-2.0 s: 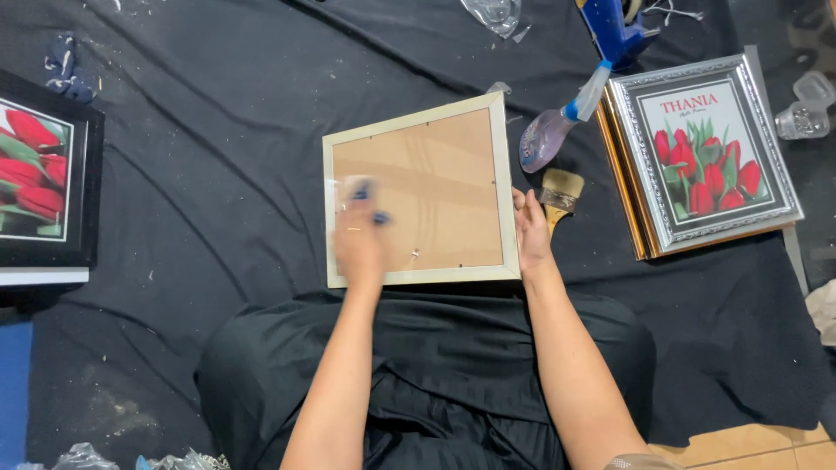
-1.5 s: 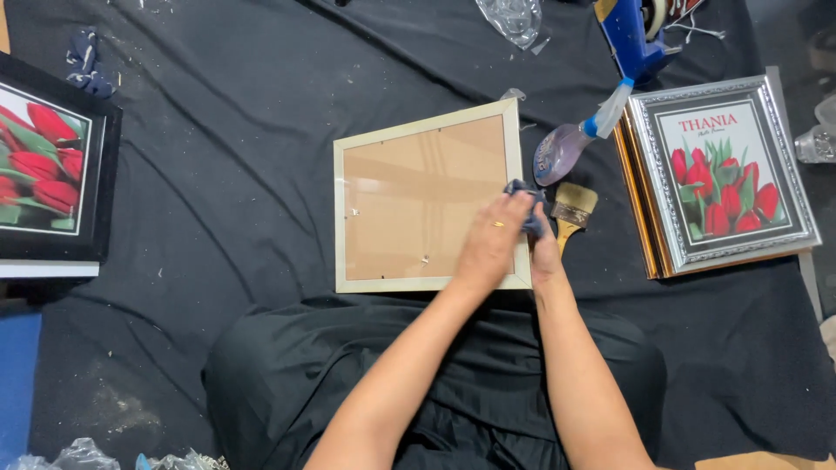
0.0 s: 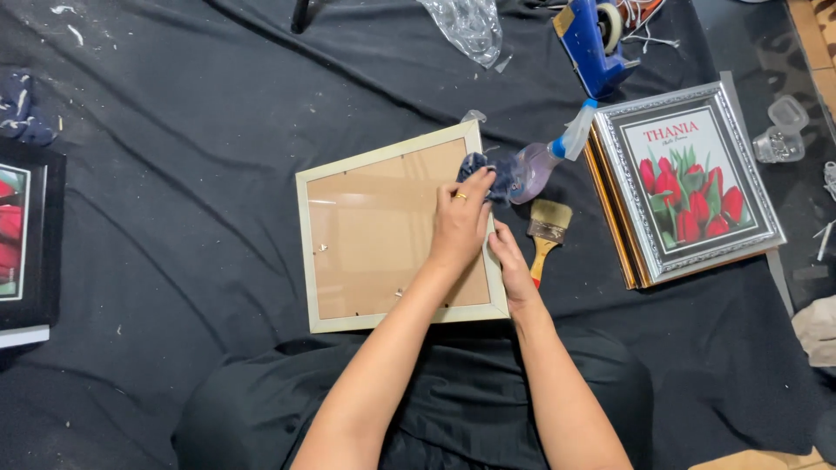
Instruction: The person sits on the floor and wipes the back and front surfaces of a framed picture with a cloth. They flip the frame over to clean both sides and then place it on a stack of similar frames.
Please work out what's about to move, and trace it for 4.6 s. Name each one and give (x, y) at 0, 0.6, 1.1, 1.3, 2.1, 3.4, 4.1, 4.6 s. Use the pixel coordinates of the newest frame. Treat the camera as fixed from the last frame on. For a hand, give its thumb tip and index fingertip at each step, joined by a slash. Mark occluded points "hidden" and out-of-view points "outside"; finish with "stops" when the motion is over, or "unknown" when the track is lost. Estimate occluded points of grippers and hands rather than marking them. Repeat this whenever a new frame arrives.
dark blue wiping cloth: (481, 176) (367, 154) (295, 184) (384, 151) (457, 186) (410, 272) (387, 276) (352, 252)
left hand: (485, 205)/(491, 176) (377, 173)/(371, 154) (298, 201)/(292, 185) (394, 173)/(391, 155) (454, 187)/(460, 173) (396, 289)/(413, 263) (378, 299)/(389, 267) (366, 276)/(359, 243)

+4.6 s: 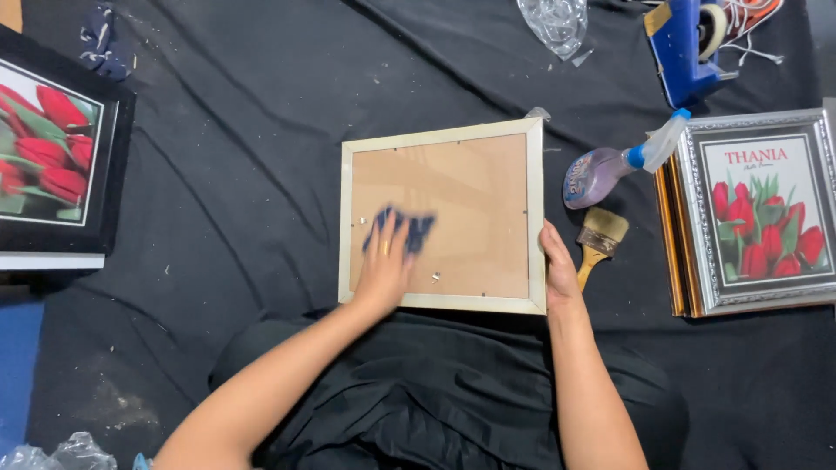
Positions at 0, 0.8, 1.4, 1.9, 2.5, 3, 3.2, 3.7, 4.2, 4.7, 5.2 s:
gold-trimmed framed tulip picture: (441, 217) (451, 209) (447, 215) (443, 218) (439, 226) (423, 194) (389, 192) (428, 221) (438, 231) (456, 219) (450, 221)
dark blue wiping cloth: (398, 231) (379, 220) (440, 157) (377, 206) (491, 276) (452, 200) (317, 204) (361, 270) (378, 296) (333, 275) (458, 275)
left hand: (408, 257)/(407, 224) (387, 243)/(379, 212) (448, 172)/(450, 157) (387, 225)/(380, 201) (494, 294)/(512, 274) (457, 242)/(468, 220) (362, 224)/(300, 197) (336, 249)/(294, 240) (343, 274)/(336, 281) (336, 271)/(318, 260) (475, 297)/(471, 270)
right hand: (542, 228)/(533, 213) (550, 223)/(542, 211) (544, 227)/(537, 212) (535, 228)/(529, 213) (550, 236)/(524, 220) (517, 263)/(482, 259) (487, 272)/(473, 269) (530, 269)/(510, 255) (530, 259)/(521, 243) (546, 238)/(539, 221) (542, 246)/(538, 228)

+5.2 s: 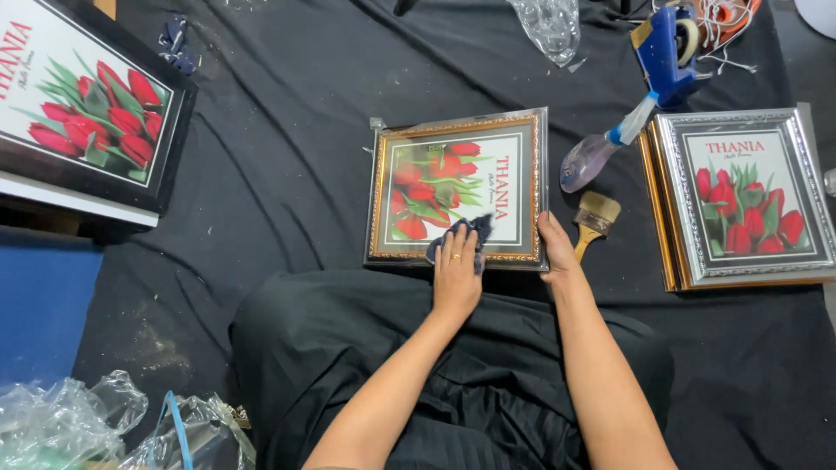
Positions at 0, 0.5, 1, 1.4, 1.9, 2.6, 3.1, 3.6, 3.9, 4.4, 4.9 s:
gold-trimmed framed tulip picture: (456, 191) (451, 190) (447, 189) (445, 188) (443, 189) (442, 188) (442, 186) (439, 182) stops
dark blue wiping cloth: (462, 238) (491, 230) (416, 215) (473, 216) (489, 203) (520, 184) (457, 179) (430, 153) (478, 141) (444, 129) (417, 129)
left hand: (478, 259)/(474, 233) (506, 247)/(504, 226) (429, 225)/(437, 215) (481, 254)/(480, 219) (476, 216)/(495, 206) (502, 200)/(519, 179) (489, 198)/(479, 182) (444, 155)/(448, 141) (470, 167)/(485, 144) (454, 147)/(457, 125) (425, 145)/(425, 127)
right hand: (537, 210)/(534, 198) (532, 210)/(527, 201) (527, 204)/(520, 196) (522, 204)/(514, 196) (525, 209)/(518, 201) (524, 212)/(516, 214) (522, 205)/(516, 195) (515, 199)/(510, 186) (520, 206)/(514, 195) (513, 203)/(509, 192) (515, 201)/(510, 191)

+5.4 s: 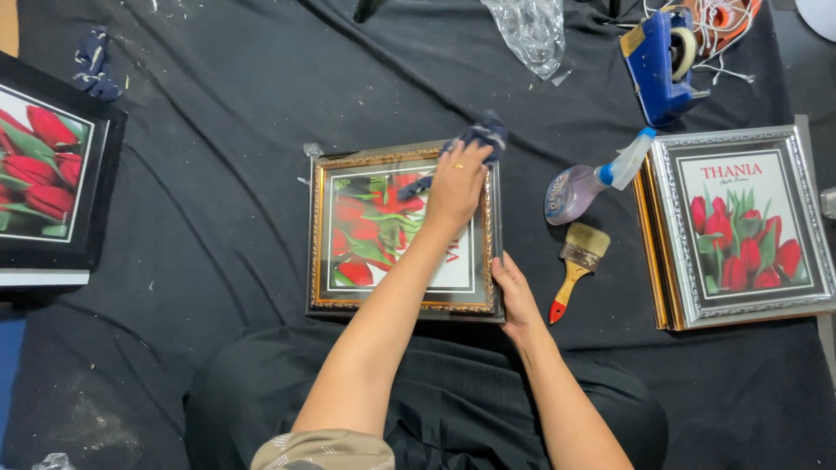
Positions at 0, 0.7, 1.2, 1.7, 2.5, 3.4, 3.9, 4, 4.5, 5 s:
dark blue wiping cloth: (468, 146) (463, 198) (419, 236) (476, 203) (479, 246) (470, 296) (478, 298) (454, 308) (409, 303) (326, 286)
left hand: (485, 167)/(492, 147) (437, 218)/(458, 195) (455, 248)/(428, 195) (512, 226)/(504, 192) (506, 266)/(505, 251) (483, 329)/(488, 311) (508, 333)/(505, 314) (469, 335)/(468, 321) (438, 313)/(399, 294) (348, 285)/(325, 283)
right hand: (490, 257)/(486, 239) (488, 255)/(483, 237) (485, 257)/(479, 238) (490, 255)/(482, 239) (538, 252)/(484, 244) (542, 254)/(483, 243) (506, 253)/(493, 245) stops

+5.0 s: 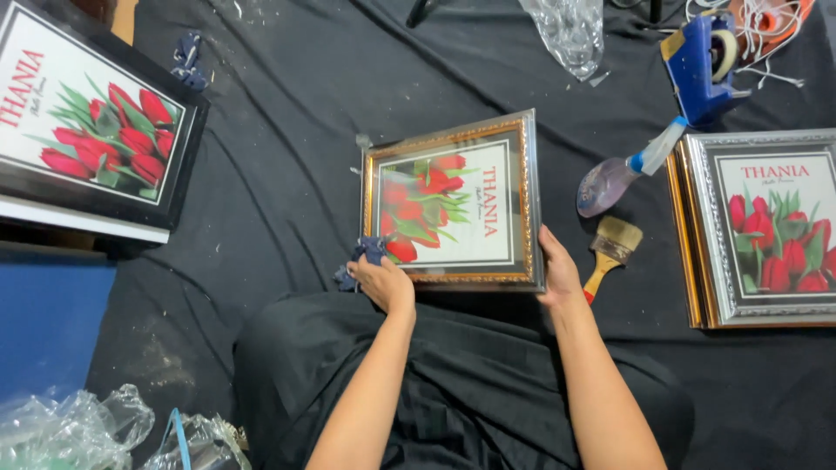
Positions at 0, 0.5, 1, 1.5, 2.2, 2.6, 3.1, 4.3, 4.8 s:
dark blue wiping cloth: (364, 260) (363, 182) (363, 174) (408, 140) (519, 122) (408, 154) (435, 153) (411, 151) (378, 170)
left hand: (384, 261)/(363, 257) (379, 185)/(365, 169) (376, 180)/(363, 167) (424, 152)/(411, 137) (533, 137)/(532, 110) (411, 177)/(423, 157) (462, 166)/(461, 149) (434, 167)/(437, 167) (390, 195)/(386, 181)

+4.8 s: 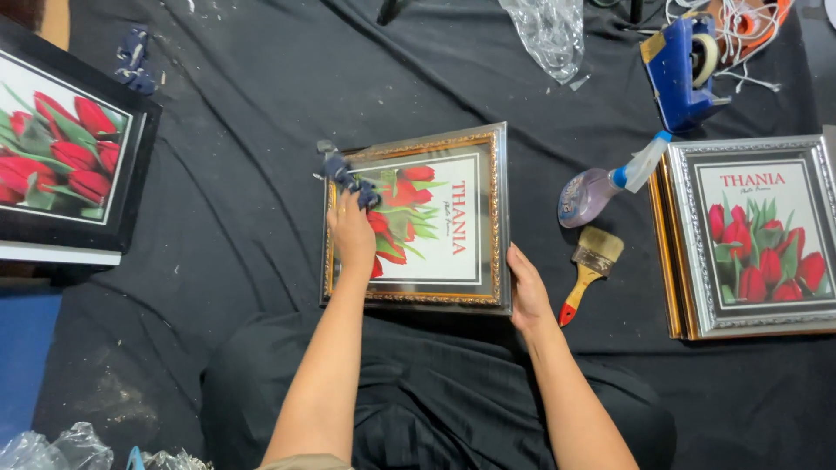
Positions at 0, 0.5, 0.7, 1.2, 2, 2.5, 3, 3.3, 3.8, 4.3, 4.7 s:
dark blue wiping cloth: (349, 181) (408, 194) (337, 196) (377, 232) (353, 262) (347, 274) (327, 277) (335, 280) (340, 189) (446, 162) (474, 218)
left hand: (363, 208)/(358, 193) (402, 223)/(406, 211) (355, 224)/(343, 218) (384, 250)/(386, 240) (378, 281)/(367, 267) (369, 287)/(355, 273) (354, 280)/(339, 270) (357, 278)/(344, 266) (358, 187)/(348, 174) (475, 173)/(470, 154) (489, 244)/(498, 225)

